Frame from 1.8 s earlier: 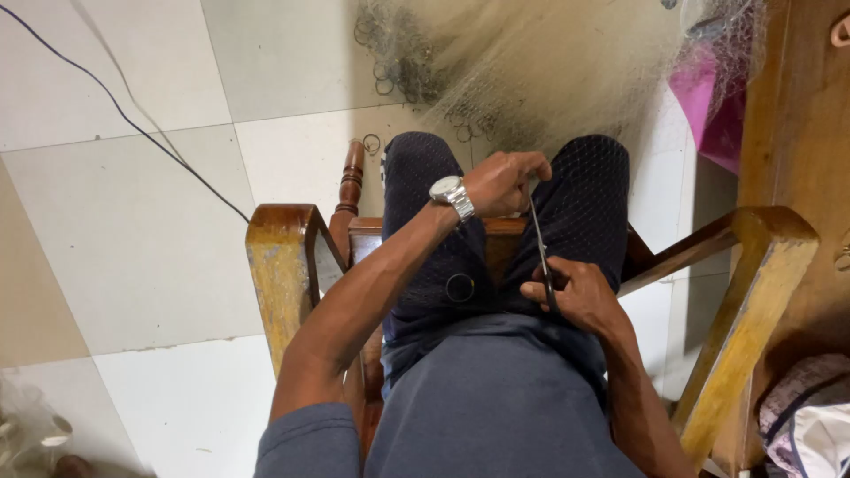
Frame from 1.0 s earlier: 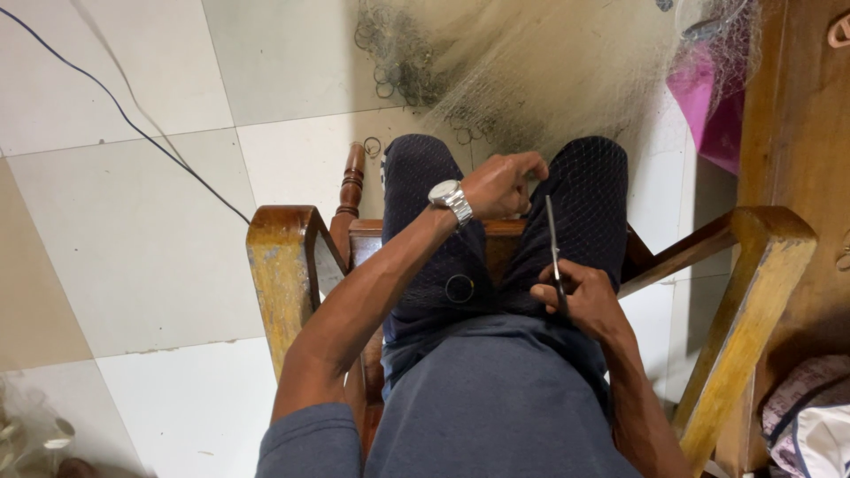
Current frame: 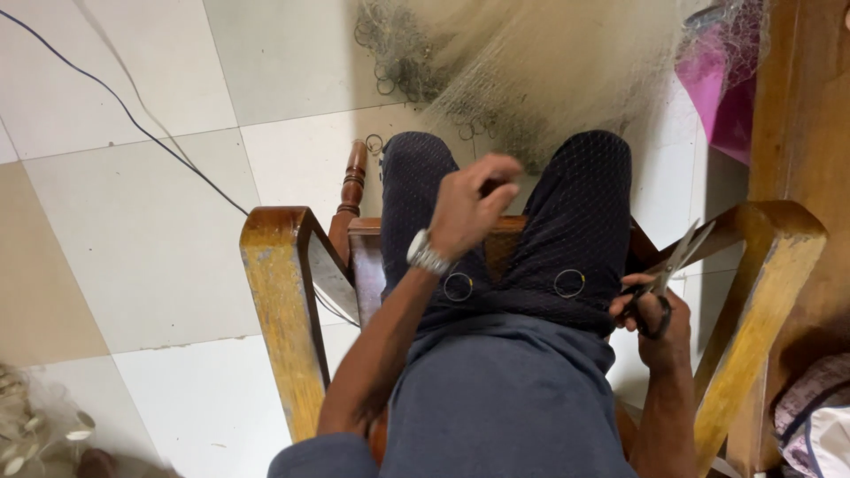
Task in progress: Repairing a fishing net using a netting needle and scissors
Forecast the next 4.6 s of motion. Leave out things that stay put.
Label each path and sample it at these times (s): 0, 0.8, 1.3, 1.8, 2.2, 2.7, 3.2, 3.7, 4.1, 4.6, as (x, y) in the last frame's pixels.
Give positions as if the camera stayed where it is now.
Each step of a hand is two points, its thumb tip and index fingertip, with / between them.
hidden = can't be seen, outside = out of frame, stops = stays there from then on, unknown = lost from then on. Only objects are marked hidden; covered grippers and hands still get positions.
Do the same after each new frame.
black-handled scissors: (661, 280) (587, 292) (582, 292) (619, 284) (599, 284) (550, 279) (554, 269) (545, 263) (637, 257) (654, 273)
translucent fishing net: (545, 104) (517, 107) (530, 105) (537, 100) (525, 97) (521, 99) (535, 94) (538, 92) (550, 85) (557, 85)
left hand: (516, 184)/(519, 172) (489, 266)/(493, 256) (529, 285)/(534, 250) (555, 306)/(571, 286) (543, 303)/(554, 288) (425, 227)/(422, 215) (438, 212)/(421, 188) stops
right hand: (649, 296)/(625, 282) (576, 326)/(558, 308) (571, 329)/(554, 311) (591, 315)/(592, 292) (581, 323)/(568, 296) (552, 314)/(521, 297) (553, 295)/(526, 281) (541, 288)/(517, 276) (616, 272)/(602, 254) (613, 314)/(611, 256)

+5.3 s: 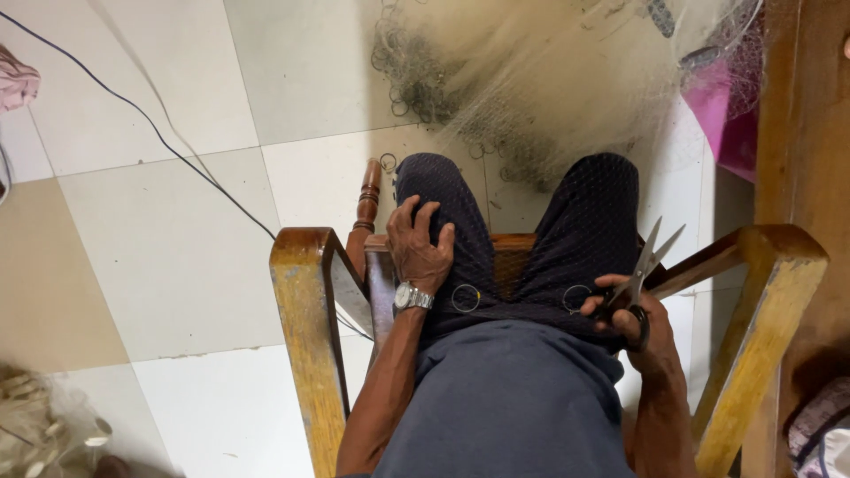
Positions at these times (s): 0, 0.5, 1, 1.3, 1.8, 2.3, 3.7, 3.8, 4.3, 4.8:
black-handled scissors: (634, 287) (635, 293) (725, 308) (748, 315) (806, 308) (715, 370) (376, 294) (379, 293) (376, 292) (384, 298)
left hand: (451, 228)/(437, 205) (450, 227)/(437, 205) (448, 227)/(436, 207) (448, 229)/(435, 210) (449, 231)/(439, 213) (450, 229)/(438, 211) (388, 315)/(376, 302) (388, 319)/(376, 306) (387, 315)/(383, 310) (386, 311)/(379, 306)
right hand: (613, 314)/(599, 284) (612, 313)/(607, 294) (668, 326)/(683, 304) (690, 331)/(709, 311) (742, 337)/(823, 317) (708, 375)/(714, 336) (626, 318)/(637, 294) (643, 312)/(654, 294) (619, 323)/(616, 308) (621, 300)/(630, 281)

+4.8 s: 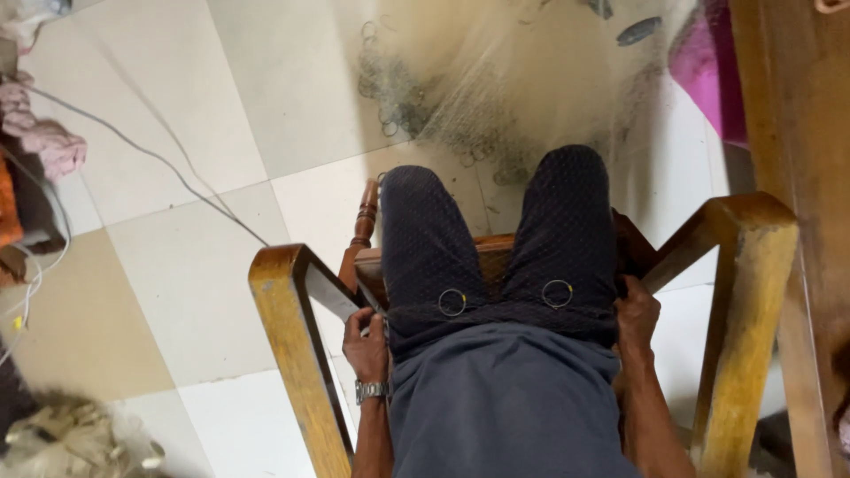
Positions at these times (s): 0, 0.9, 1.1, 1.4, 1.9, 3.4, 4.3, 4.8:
pink netting needle: (610, 263) (591, 281) (597, 263) (598, 242) (606, 236) (693, 212) (736, 210) (755, 216)
left hand: (376, 315)/(369, 310) (536, 274)/(541, 255) (538, 274)/(541, 256) (551, 287)/(543, 271) (564, 265)/(564, 266) (508, 262)/(509, 267) (512, 265)/(518, 272) (517, 266)/(518, 272)
right hand: (618, 289)/(626, 269) (594, 284)/(594, 273) (597, 265)/(597, 254) (596, 244)/(600, 237) (594, 242)/(601, 238) (675, 216)/(681, 205) (730, 209)/(731, 193) (754, 219)/(766, 191)

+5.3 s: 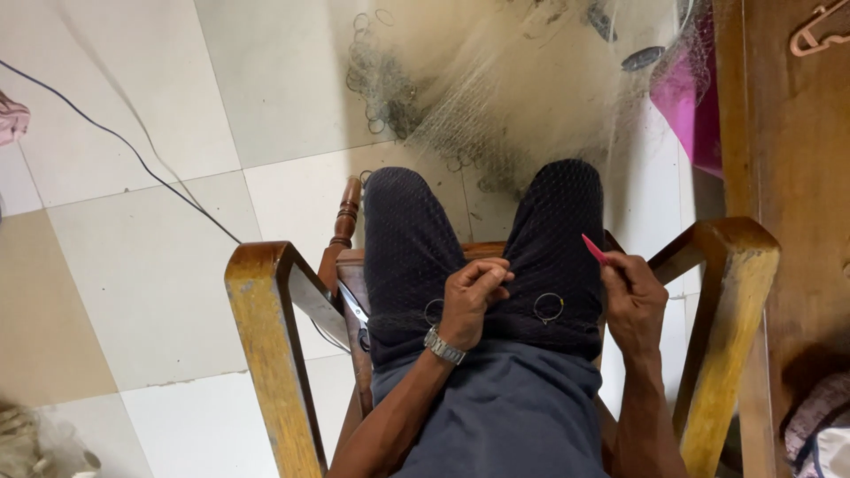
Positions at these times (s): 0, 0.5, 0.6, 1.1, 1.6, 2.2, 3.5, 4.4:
pink netting needle: (608, 264) (609, 240) (605, 235) (600, 236) (592, 227) (586, 218) (554, 213) (451, 297)
left hand: (503, 269)/(506, 270) (522, 219)/(521, 221) (520, 212)/(520, 215) (522, 223)/(519, 227) (520, 222)/(521, 228) (528, 206)/(523, 206) (540, 225)/(524, 212) (514, 221)/(521, 219)
right hand: (604, 265)/(601, 254) (604, 238)/(602, 228) (601, 234)/(596, 222) (597, 234)/(592, 224) (593, 227)/(586, 218) (584, 218)/(580, 209) (580, 205)/(567, 211) (471, 265)/(468, 267)

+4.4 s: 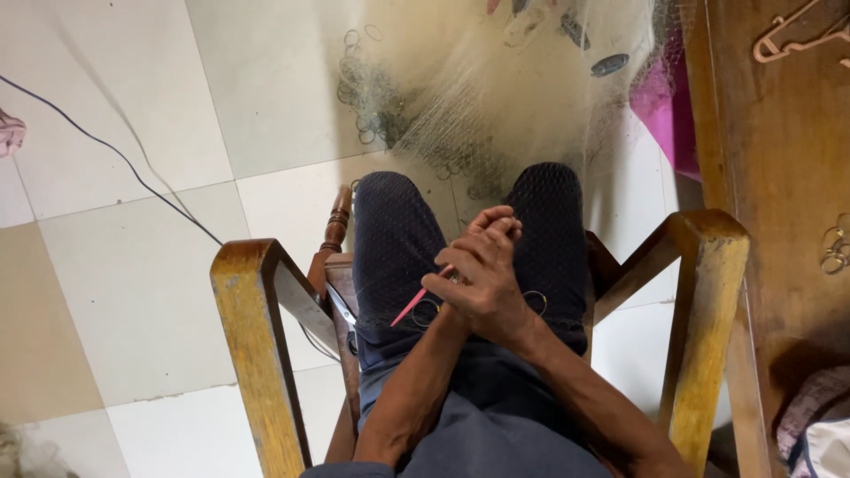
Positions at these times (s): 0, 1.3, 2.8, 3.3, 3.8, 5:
pink netting needle: (429, 288) (418, 292) (420, 284) (435, 300) (447, 288) (382, 299)
left hand: (494, 219)/(500, 217) (509, 208)/(489, 203) (503, 207)/(485, 208) (513, 213)/(492, 198) (509, 204)/(487, 196) (506, 216)/(501, 209)
right hand: (447, 256)/(445, 259) (424, 291)/(417, 285) (429, 278)/(423, 274) (448, 296)/(427, 289) (457, 282)/(441, 278) (402, 290)/(381, 284)

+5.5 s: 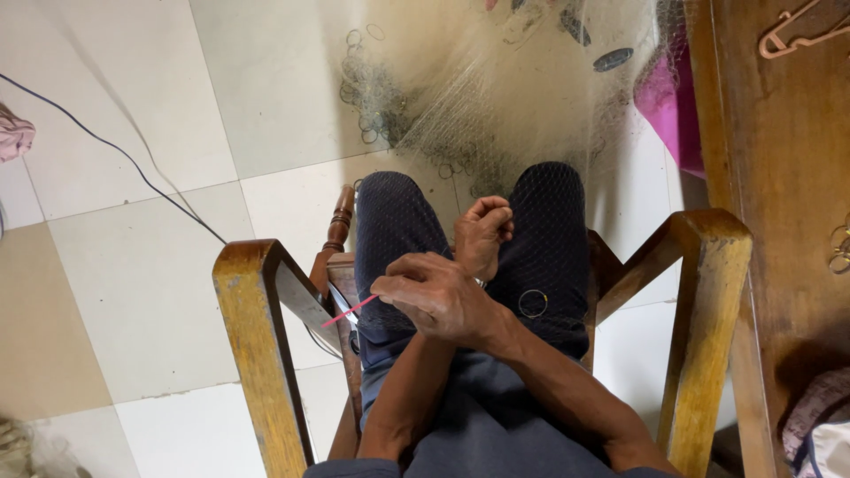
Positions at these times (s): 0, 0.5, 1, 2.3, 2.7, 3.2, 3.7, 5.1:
pink netting needle: (369, 300) (561, 206) (551, 210) (559, 200) (547, 209) (507, 224) (453, 322) (391, 333)
left hand: (511, 213)/(508, 204) (512, 213)/(501, 202) (512, 215)/(502, 210) (504, 219)/(498, 214) (504, 225)/(495, 213) (518, 239)/(510, 224) (519, 235)/(522, 218) (526, 226)/(523, 222)
right hand: (389, 290)/(368, 285) (542, 206)/(543, 211) (510, 212)/(509, 214) (555, 200)/(541, 197) (561, 213)/(544, 206) (522, 217)/(505, 212) (460, 312)/(454, 305) (411, 325)/(384, 318)

